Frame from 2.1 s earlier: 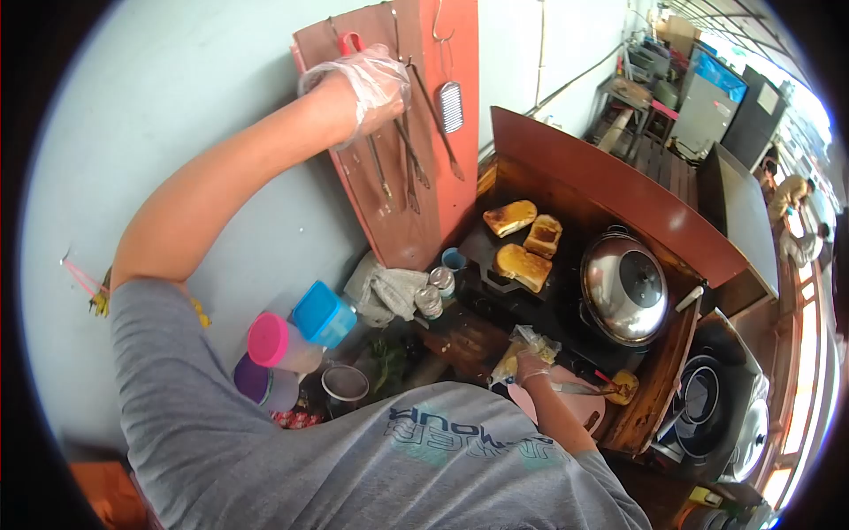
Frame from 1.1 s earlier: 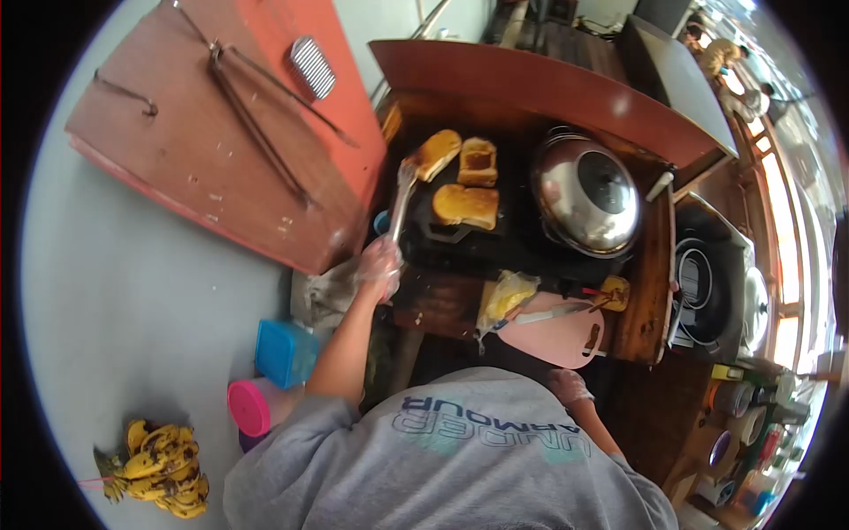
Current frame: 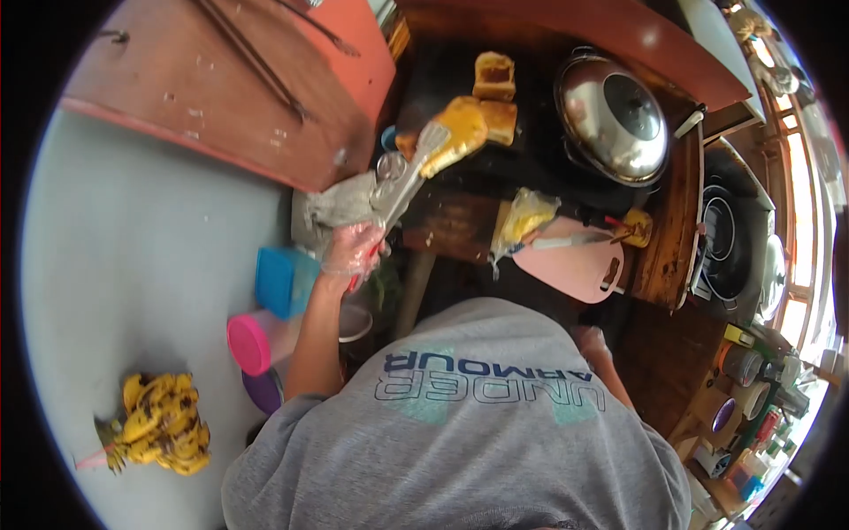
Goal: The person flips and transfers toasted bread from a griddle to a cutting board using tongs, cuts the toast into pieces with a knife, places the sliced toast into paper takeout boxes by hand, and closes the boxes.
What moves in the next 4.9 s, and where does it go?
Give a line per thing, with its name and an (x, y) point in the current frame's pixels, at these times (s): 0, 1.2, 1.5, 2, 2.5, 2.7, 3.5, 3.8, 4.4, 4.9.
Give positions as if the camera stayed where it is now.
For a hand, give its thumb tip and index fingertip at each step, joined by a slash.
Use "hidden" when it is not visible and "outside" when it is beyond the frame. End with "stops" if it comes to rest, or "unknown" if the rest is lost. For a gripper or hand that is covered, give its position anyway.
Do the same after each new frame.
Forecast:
red-handled metal tongs: (401, 192) (448, 91) (437, 63) (390, 127) (436, 118) (446, 149) (403, 184) (289, 83) (235, 82) (240, 91)
dark-browned toast sandwich: (451, 135) (453, 216) stops
thick golden toast: (495, 76) (500, 76) (471, 43) (445, 65) stops
wide golden toast: (495, 122) (495, 122) (495, 122) (495, 122) (497, 97) stops
left hand: (379, 226)/(382, 235) (441, 93)/(437, 103) (419, 79)/(418, 73) (375, 148)/(374, 131) (433, 136)/(429, 144) (438, 165)/(435, 176) (368, 228)/(366, 194) (197, 104)/(232, 33) (185, 89)/(230, 45) (197, 112)/(251, 54)
right hand: (572, 333)/(574, 336) (572, 367)/(572, 362) (559, 382)/(558, 383) (589, 326)/(585, 322) (585, 369)/(583, 357) (583, 356)/(584, 354) (560, 305)/(559, 304) (525, 269)/(526, 266) (526, 279)/(532, 279) (543, 257)/(550, 254)

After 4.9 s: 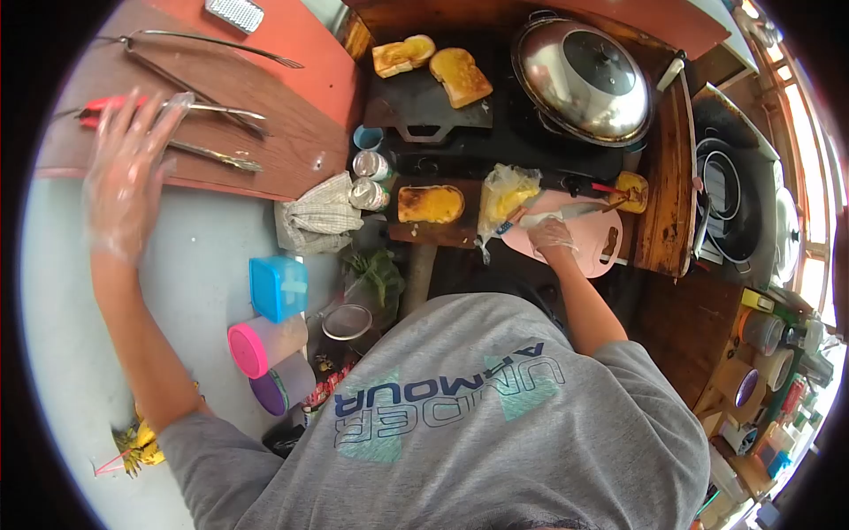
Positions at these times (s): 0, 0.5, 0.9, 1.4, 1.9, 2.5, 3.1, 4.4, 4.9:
dark-browned toast sandwich: (430, 204) (430, 204) (430, 204) (430, 204) (430, 204) (430, 204) (430, 204) (454, 204) (454, 205)
white-handled knife: (560, 215) (569, 212) (606, 246) (617, 277) (442, 215) (391, 241) (395, 214) (428, 204) (433, 212)
plastic bag of margarine: (508, 197) (512, 190) (541, 213) (568, 209) stops
dark wooden cutting board: (432, 213) (432, 213) (432, 213) (432, 213) (432, 213) (437, 212) (450, 217) stops
left hand: (149, 159)/(178, 103) (522, 215)/(493, 193) (548, 228)/(532, 210) (553, 231)/(547, 208) (472, 242)/(470, 235) (399, 267)/(393, 260) (400, 230)/(394, 230) (435, 247)/(428, 219) (444, 240)/(437, 214)
right hand: (533, 235)/(541, 230) (541, 216)/(543, 234) (582, 275)/(579, 287) (600, 319)/(604, 321) (489, 280)/(489, 265) (472, 237)/(476, 240) (497, 247)/(499, 254) (469, 226)/(487, 191) (469, 223)/(484, 180)

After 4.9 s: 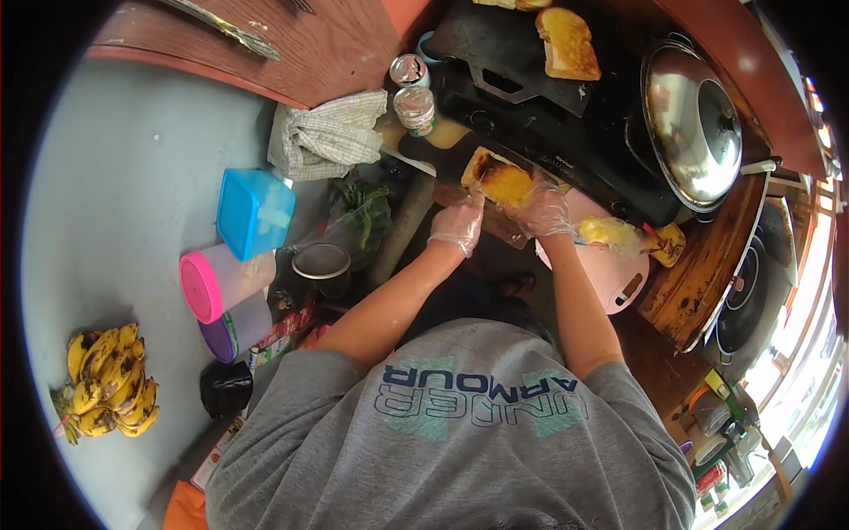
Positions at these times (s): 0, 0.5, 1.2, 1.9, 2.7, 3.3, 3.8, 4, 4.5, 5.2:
dark-browned toast sandwich: (497, 179) (498, 178) (495, 177) (495, 177) (502, 179) (502, 177) (502, 178) (503, 180) (507, 182) (530, 185)
white-handled knife: (478, 183) (479, 176) (498, 188) (498, 181) (520, 190) (520, 189) (518, 190) (514, 198) (463, 190) (531, 174)
left hand: (471, 214)/(472, 181) (467, 214)/(474, 184) (486, 228)/(491, 198) (487, 222)/(491, 191) (506, 230)/(511, 196) (508, 222)/(511, 191) (503, 231)/(509, 198) (499, 242)/(506, 211) (460, 222)/(456, 200) (493, 184)/(509, 174)
right hand: (506, 205)/(539, 166) (506, 208)/(539, 170) (503, 207)/(537, 172) (506, 203)/(536, 167) (522, 210)/(539, 167) (526, 192)/(539, 174) (526, 197)/(539, 186) (528, 197)/(541, 186) (529, 202)/(541, 188) (494, 196)/(564, 188)

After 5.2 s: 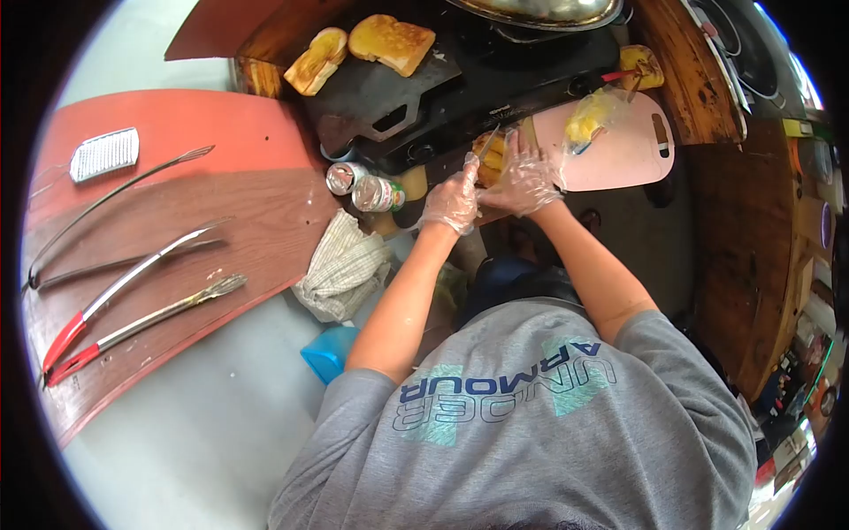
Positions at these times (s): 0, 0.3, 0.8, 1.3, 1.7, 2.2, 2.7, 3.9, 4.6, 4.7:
white-handled knife: (484, 148) (488, 150) (485, 155) (483, 166) (480, 173) (489, 170) (503, 158) (498, 166) (492, 179) (486, 195)
left hand: (468, 186)/(472, 167) (477, 177)/(479, 164) (473, 188)/(477, 168) (474, 203)/(475, 175) (471, 210)/(473, 183) (477, 214)/(481, 185) (492, 190)/(496, 165) (488, 197)/(491, 174) (483, 216)/(484, 192) (477, 231)/(479, 203)

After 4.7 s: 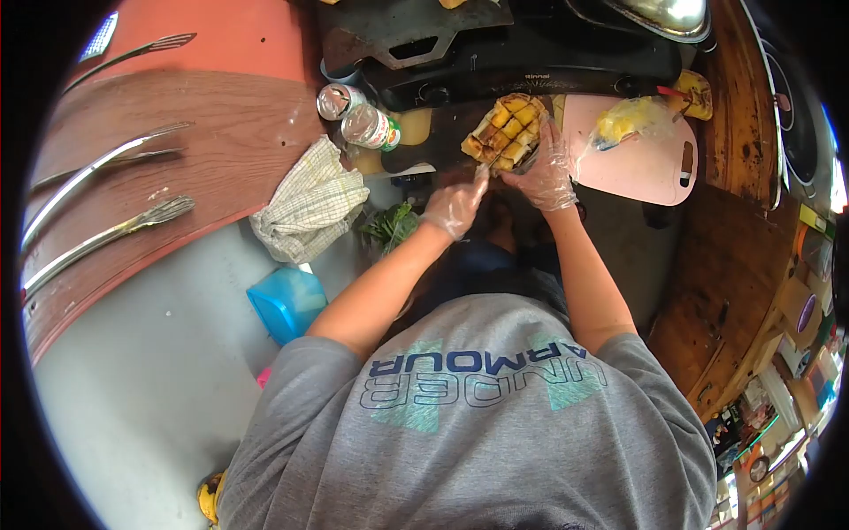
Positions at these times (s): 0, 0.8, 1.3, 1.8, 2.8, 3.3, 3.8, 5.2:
white-handled knife: (494, 160) (556, 154) hidden hidden hidden hidden (567, 141) (567, 141)
brown paper takeout box: hidden hidden hidden hidden (821, 354) (814, 384) (739, 352) (679, 379)
left hand: (472, 196)/(483, 167) (531, 190)/(540, 164) (610, 168)/(603, 149) (761, 321)/(761, 306) (772, 322)/(770, 309) (795, 396)/(799, 395) (713, 382)/(692, 373) (645, 358)/(660, 340)
right hand: (505, 172)/(546, 118) (576, 224)/(592, 198) (658, 354)/(665, 343) (814, 357)/(814, 353) (824, 355)/(824, 349) (795, 403)/(796, 402) (737, 363)/(734, 359) (723, 301)/(717, 273)

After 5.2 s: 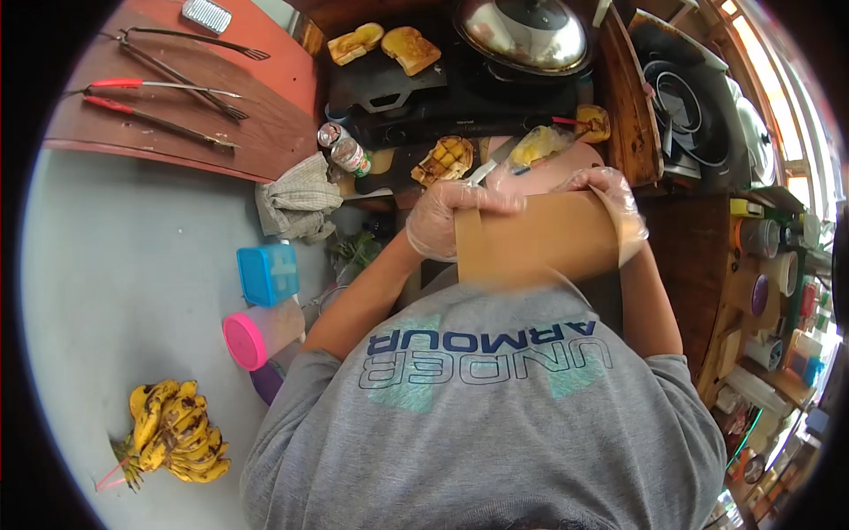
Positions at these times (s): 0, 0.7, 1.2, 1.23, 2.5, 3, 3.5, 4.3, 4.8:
dark-browned toast sandwich: (443, 160) (443, 160) (443, 160) (443, 160) (397, 210) (417, 191) (406, 191) (409, 173) (426, 175)
dark wooden cutting board: (434, 170) (434, 170) (435, 186) (435, 186) (403, 226) (417, 208) (412, 209) (357, 262) (364, 252)
brown paper takeout box: (537, 240) (576, 219) (596, 215) (597, 211) (470, 183) (407, 170) stops
left hand: (500, 223)/(505, 207) (385, 188)/(386, 165) (382, 210)/(382, 195) (382, 211)/(383, 195) (361, 282)/(350, 260) (375, 247)/(365, 227) (371, 244)/(365, 224) (336, 326)/(317, 307) (346, 307)/(331, 296)
right hand: (568, 195)/(563, 185) (600, 223)/(604, 221) (617, 197)/(617, 192) (610, 194)/(610, 186) (480, 158)/(483, 157) (410, 151)/(406, 128) (431, 211)/(393, 217) (419, 185)/(395, 160) (439, 155)/(433, 145)

